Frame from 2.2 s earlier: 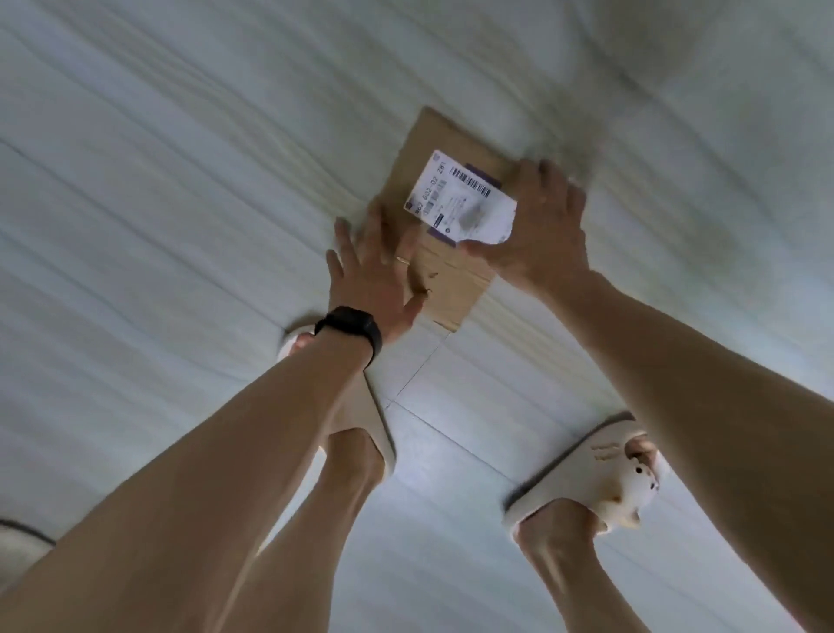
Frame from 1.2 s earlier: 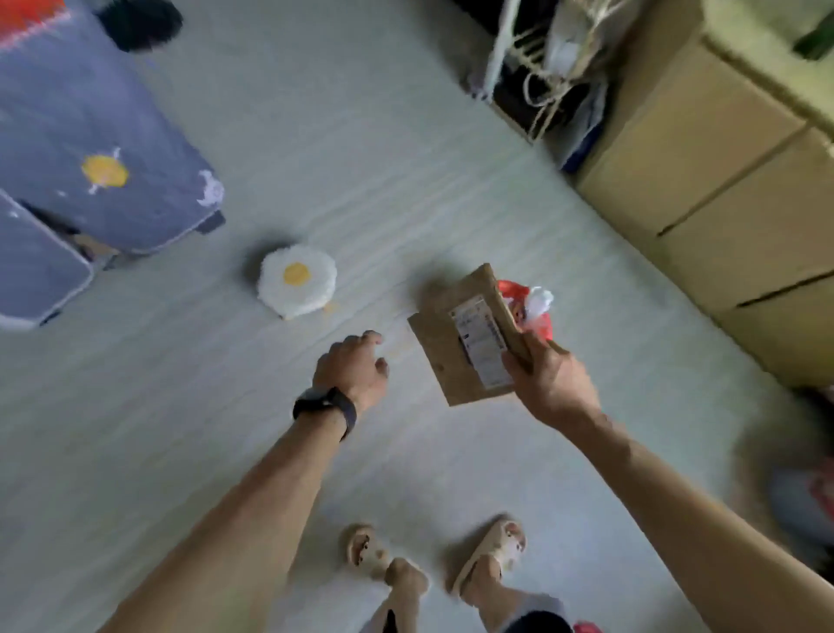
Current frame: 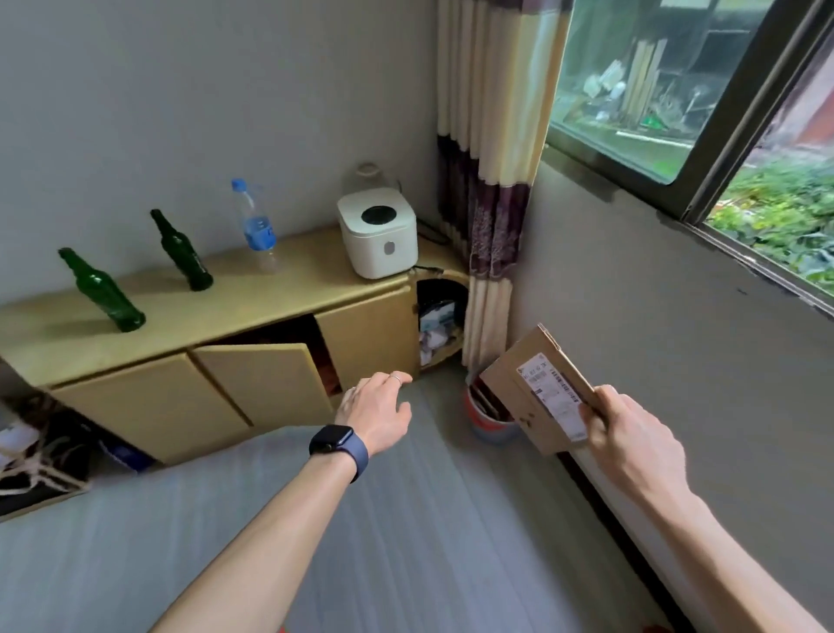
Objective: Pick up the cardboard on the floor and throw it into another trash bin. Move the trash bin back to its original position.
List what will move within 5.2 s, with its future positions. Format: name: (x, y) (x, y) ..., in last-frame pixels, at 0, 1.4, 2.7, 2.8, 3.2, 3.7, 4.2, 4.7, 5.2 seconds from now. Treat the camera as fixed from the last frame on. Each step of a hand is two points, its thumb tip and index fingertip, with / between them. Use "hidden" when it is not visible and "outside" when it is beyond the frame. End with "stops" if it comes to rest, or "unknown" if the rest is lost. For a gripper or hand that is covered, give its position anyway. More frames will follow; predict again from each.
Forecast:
flattened cardboard with shipping label: (541, 389) (493, 384) (488, 390) (488, 390) hidden hidden hidden hidden hidden
left hand: (406, 399)/(408, 375) (469, 395)/(481, 378) (408, 517)/(399, 516) (394, 558)/(384, 557) outside outside outside outside outside
right hand: (589, 407)/(596, 412) (500, 399)/(499, 397) (440, 457)/(431, 455) (418, 490)/(409, 489) outside outside outside outside outside

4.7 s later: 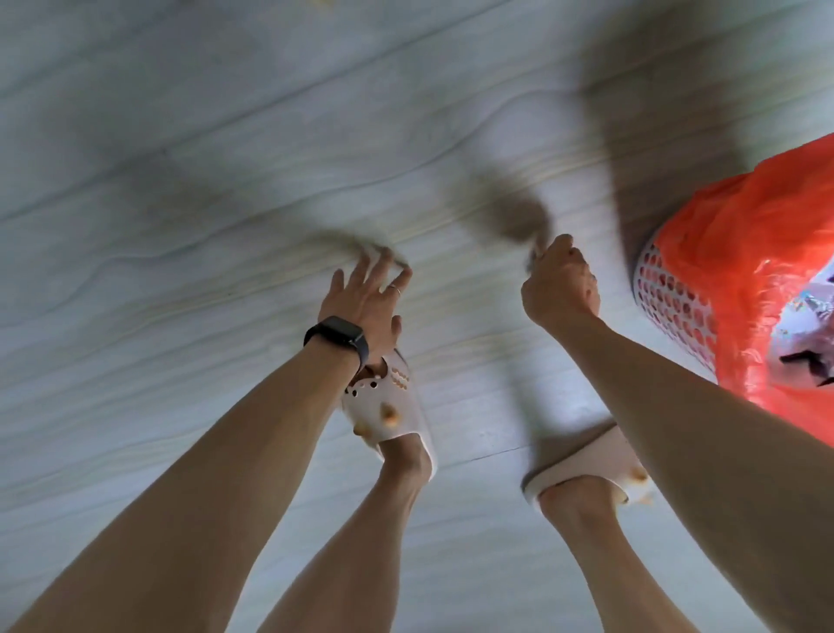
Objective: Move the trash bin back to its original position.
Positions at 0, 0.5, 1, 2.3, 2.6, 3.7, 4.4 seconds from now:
mesh trash bin with red bag: (749, 294) (749, 294) (749, 294) outside hidden hidden outside
left hand: (397, 316)/(406, 263) (627, 391)/(650, 286) (736, 441)/(784, 348) unknown
right hand: (543, 273)/(558, 252) outside outside unknown

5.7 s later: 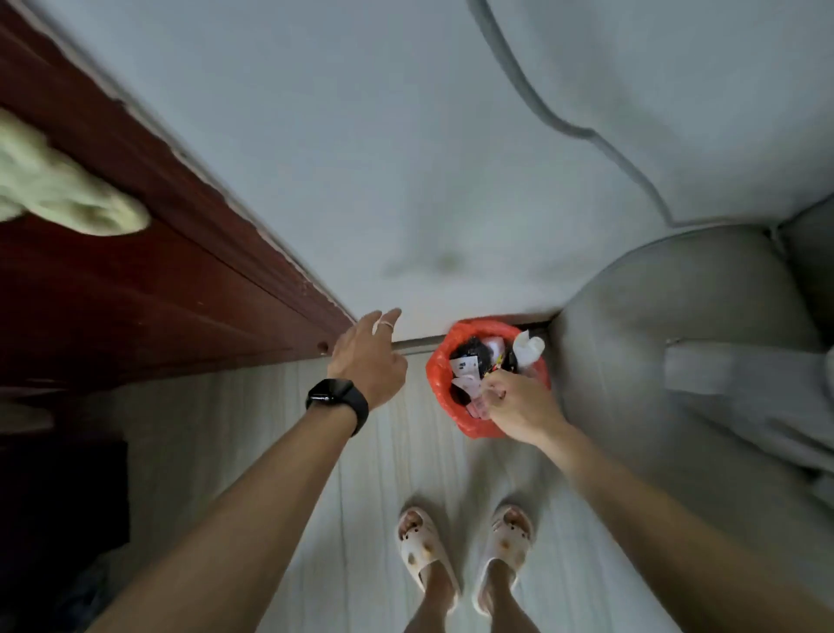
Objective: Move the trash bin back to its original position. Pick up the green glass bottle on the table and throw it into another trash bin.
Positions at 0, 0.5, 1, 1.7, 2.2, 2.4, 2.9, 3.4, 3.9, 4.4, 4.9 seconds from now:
left hand: (395, 352)/(394, 310) outside unknown

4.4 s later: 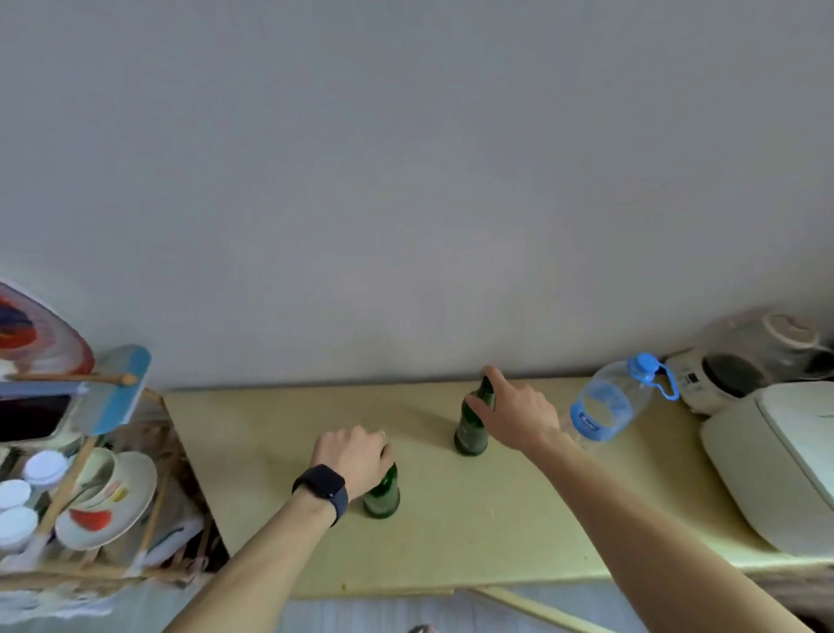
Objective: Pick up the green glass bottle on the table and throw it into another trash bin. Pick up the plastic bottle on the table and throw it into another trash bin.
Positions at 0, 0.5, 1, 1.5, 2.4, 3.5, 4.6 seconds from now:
green glass bottle: (380, 489) (436, 497) outside outside outside hidden hidden
green glass bottle: (474, 419) (572, 496) outside outside outside hidden hidden
left hand: (389, 443)/(371, 446) (474, 448)/(459, 448) outside outside outside outside outside
right hand: (469, 394)/(485, 376) (610, 487)/(629, 494) outside outside outside outside outside

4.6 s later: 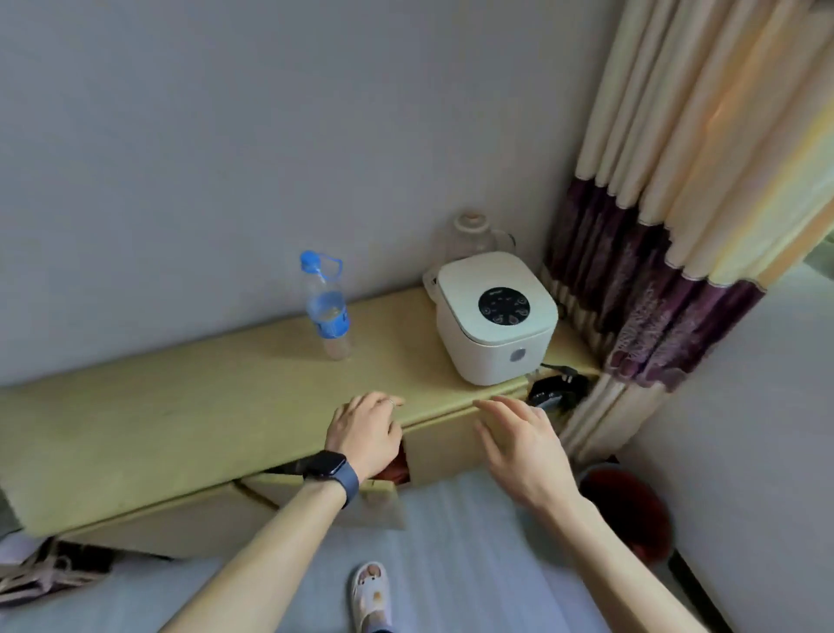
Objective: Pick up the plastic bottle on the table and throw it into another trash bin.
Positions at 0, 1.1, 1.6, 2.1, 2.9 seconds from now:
clear plastic bottle with blue cap: (327, 309) (351, 315) (577, 491) (672, 517) (618, 479)
left hand: (396, 419)/(403, 399) (291, 397)/(290, 376) (478, 458)/(485, 439) (580, 510)/(589, 492) (571, 502)/(573, 470)
right hand: (476, 425)/(475, 406) (348, 292)/(367, 289) (630, 494)/(654, 501) (712, 519)/(727, 530) (637, 470)/(646, 470)

